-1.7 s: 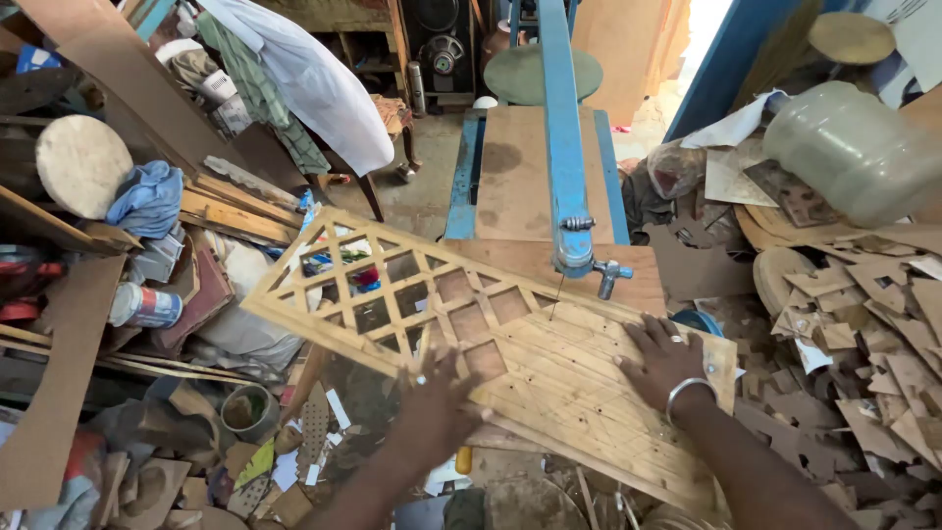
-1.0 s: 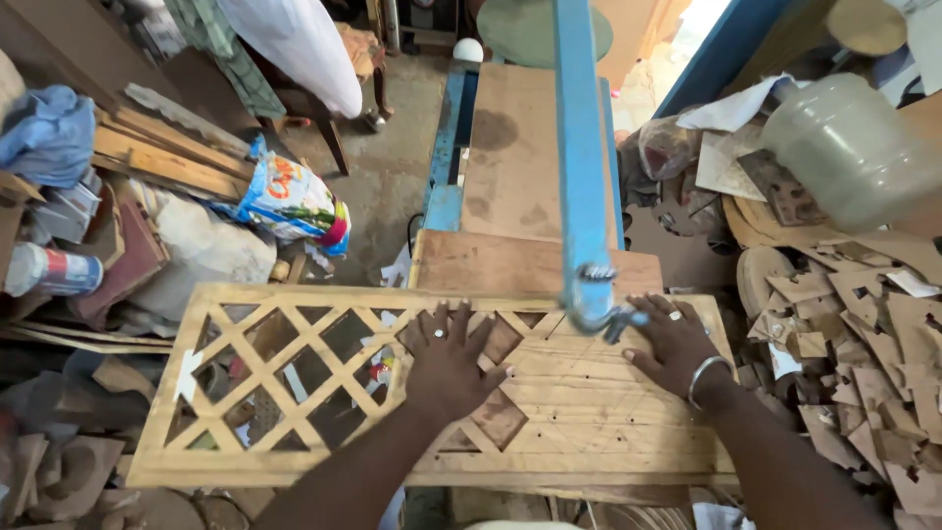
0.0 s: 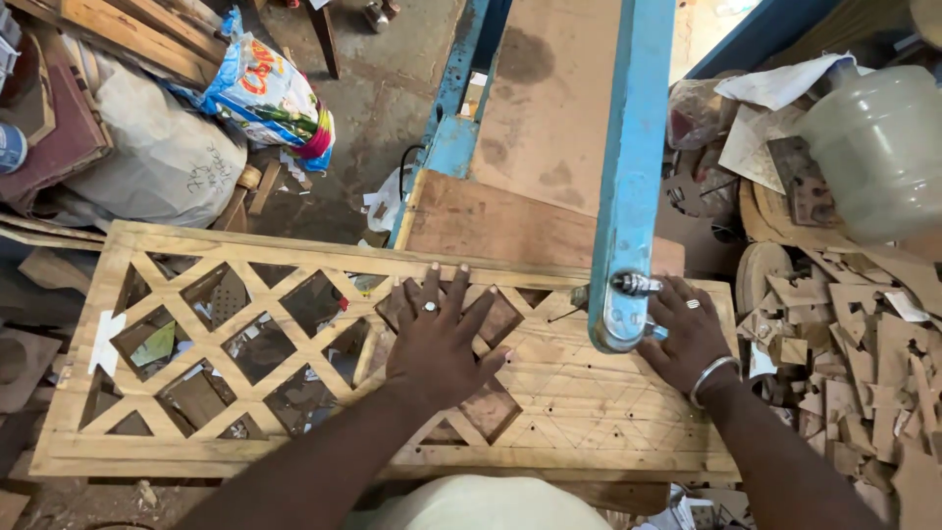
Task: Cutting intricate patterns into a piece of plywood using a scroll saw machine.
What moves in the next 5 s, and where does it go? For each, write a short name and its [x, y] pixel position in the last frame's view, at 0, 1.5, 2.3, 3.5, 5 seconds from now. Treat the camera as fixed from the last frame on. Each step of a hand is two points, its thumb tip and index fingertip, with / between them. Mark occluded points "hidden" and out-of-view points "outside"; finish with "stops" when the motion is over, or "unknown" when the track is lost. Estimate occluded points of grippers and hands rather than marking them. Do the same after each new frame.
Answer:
plywood lattice panel: [405, 365] [412, 328] [449, 286] [473, 288] [473, 286]
left hand: [506, 352]/[489, 286] [500, 344]/[503, 276] [513, 318]/[540, 260] [535, 297]/[528, 235] [533, 298]/[525, 234]
right hand: [643, 344]/[644, 322] [629, 376]/[651, 337] [606, 423]/[652, 385] [616, 410]/[633, 357] [615, 408]/[636, 355]

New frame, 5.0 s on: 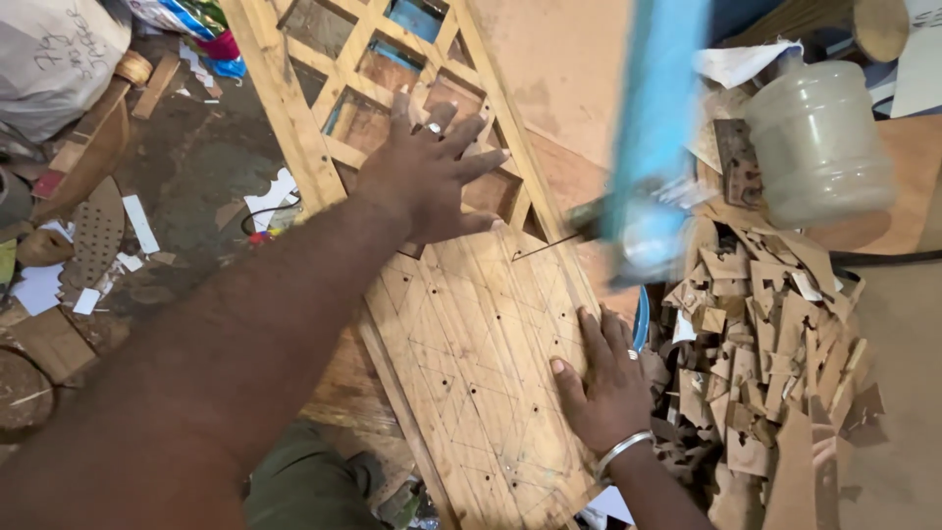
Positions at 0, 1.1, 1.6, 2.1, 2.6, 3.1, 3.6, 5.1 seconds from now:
plywood lattice panel: [427, 199] [430, 201] [430, 195] [428, 194] [429, 194] [429, 192] [426, 190] [433, 179]
left hand: [495, 225]/[500, 149] [496, 222]/[501, 149] [499, 218]/[501, 144] [497, 215]/[500, 142] [495, 214]/[500, 141] [496, 211]/[499, 138] [495, 209]/[499, 135] [497, 201]/[504, 124]
right hand: [555, 362]/[589, 311] [561, 358]/[593, 308] [564, 355]/[593, 303] [564, 353]/[595, 304] [566, 350]/[596, 299] [568, 348]/[596, 297] stops

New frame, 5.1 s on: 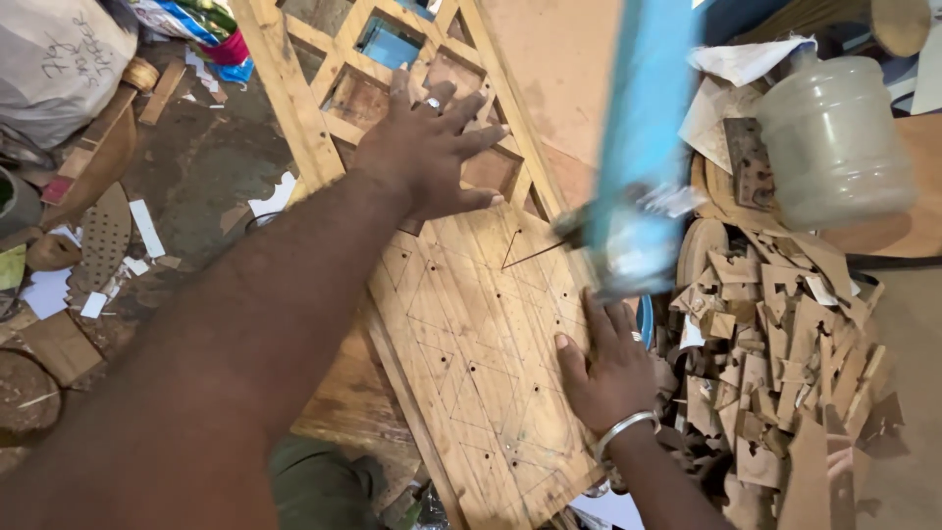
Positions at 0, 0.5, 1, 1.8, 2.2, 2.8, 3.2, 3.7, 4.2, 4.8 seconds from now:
plywood lattice panel: [430, 180] [429, 179] [427, 191] [479, 203] [511, 237] [494, 229] [509, 226] [529, 253] [524, 269] [522, 255]
left hand: [494, 200]/[500, 123] [485, 204]/[480, 136] [454, 249]/[441, 186] [459, 261]/[475, 203] [468, 233]/[504, 175] [373, 261]/[339, 190] [381, 252]/[358, 187] [389, 239]/[391, 172] [320, 309]/[299, 229] [329, 298]/[305, 227]
right hand: [562, 343]/[592, 291] [555, 334]/[586, 290] [548, 337]/[583, 294] [450, 447]/[526, 388] [421, 483]/[457, 437] [526, 373]/[541, 365] [619, 221]/[594, 198] [650, 290]/[592, 256] [562, 310]/[600, 300] [563, 285]/[589, 250]

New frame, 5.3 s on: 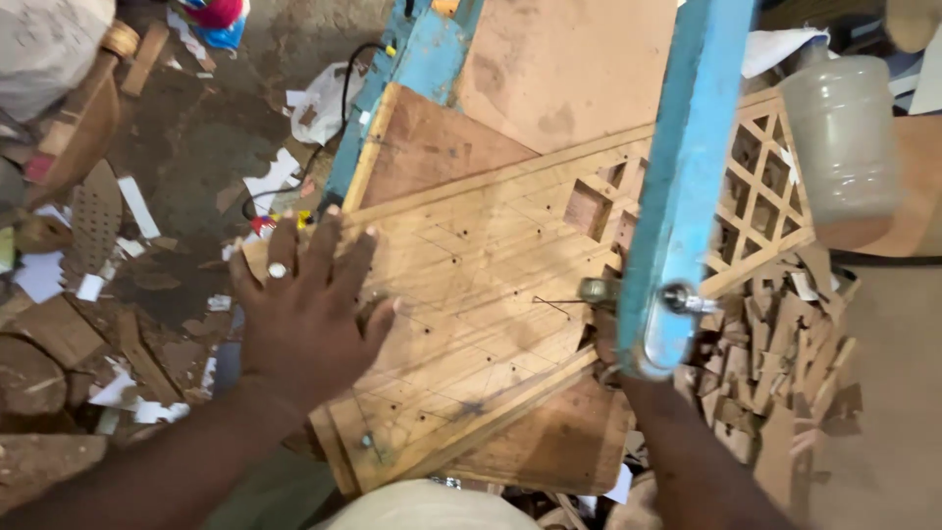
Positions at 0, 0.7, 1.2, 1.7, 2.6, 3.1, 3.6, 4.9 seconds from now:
plywood lattice panel: [567, 262] [568, 273] [568, 267] [569, 266] [571, 261] [569, 254] [572, 251] [571, 242]
left hand: [389, 304]/[367, 232] [389, 295]/[368, 226] [387, 294]/[365, 228] [388, 290]/[364, 224] [389, 284]/[366, 215] [389, 280]/[364, 213] [391, 276]/[366, 209] [395, 267]/[372, 199]
right hand: [598, 286]/[627, 255] [608, 295]/[654, 256] [596, 284]/[627, 249] [606, 283]/[648, 244] [615, 283]/[638, 245] [611, 271]/[636, 234] [606, 272]/[629, 232] [606, 262]/[634, 230]

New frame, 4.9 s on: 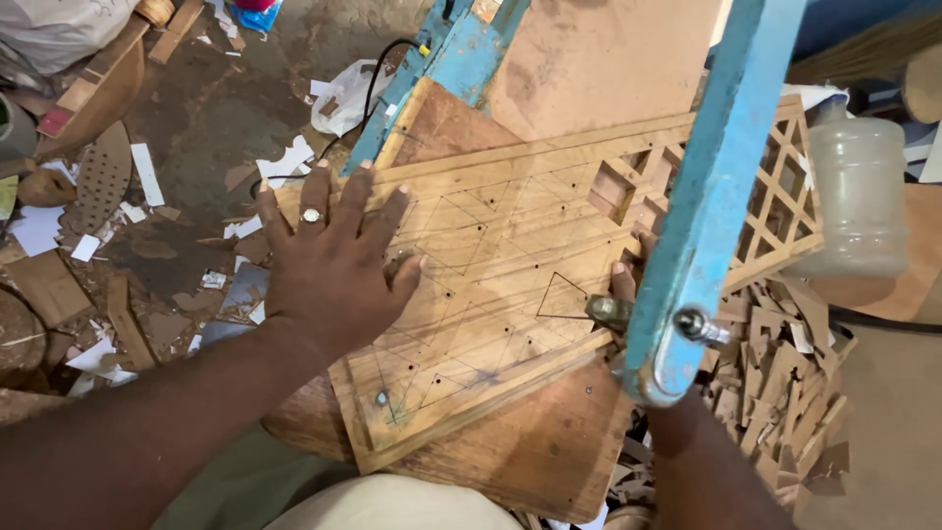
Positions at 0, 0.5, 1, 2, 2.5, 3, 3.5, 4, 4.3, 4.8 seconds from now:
plywood lattice panel: [589, 250] [598, 245] [590, 248] [542, 370] [510, 413] [499, 397] [497, 396] [498, 398] stops
left hand: [414, 264]/[396, 194] [417, 259]/[396, 189] [431, 300]/[417, 230] [429, 254]/[470, 210] [484, 225]/[521, 190] [493, 219]/[519, 173] [502, 219]/[524, 170] [488, 222]/[510, 169] [484, 220]/[503, 166] [487, 211]/[502, 161]
right hand: [619, 272]/[648, 242] [622, 264]/[648, 229] [619, 270]/[636, 242] [528, 418]/[591, 407] [428, 487]/[514, 466] [420, 478]/[500, 453] [426, 479]/[504, 452] [434, 479]/[507, 452] [435, 487]/[508, 456] [443, 479]/[514, 451]

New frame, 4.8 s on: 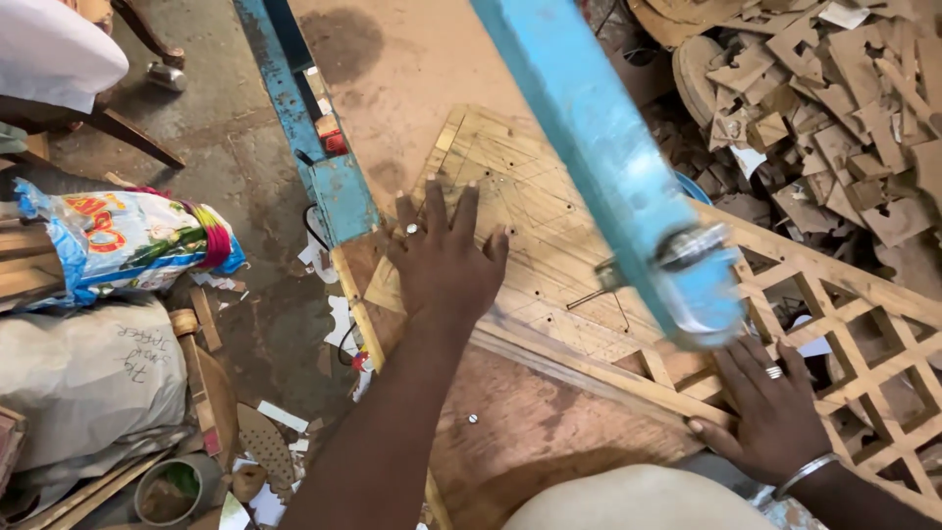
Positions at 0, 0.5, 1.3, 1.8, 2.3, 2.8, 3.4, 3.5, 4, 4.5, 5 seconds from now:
plywood lattice panel: [670, 336] [668, 330] [663, 329] [667, 325] [652, 325] [658, 320] [673, 324] [678, 325] [680, 321] stops
left hand: [499, 232]/[467, 187] [499, 231]/[462, 184] [498, 227]/[461, 178] [493, 224]/[456, 175] [482, 231]/[444, 181] [485, 224]/[445, 178] [500, 238]/[457, 188] [500, 236]/[458, 188] [503, 229]/[457, 183] stops
right hand: [694, 421]/[723, 347] [689, 422]/[719, 345] [690, 423]/[714, 345] [692, 418]/[720, 340] [684, 423]/[716, 345] [689, 417]/[720, 341] [700, 411]/[721, 338] [704, 409]/[722, 342] [710, 399]/[723, 354] [711, 392]/[729, 358] [711, 385]/[724, 334]

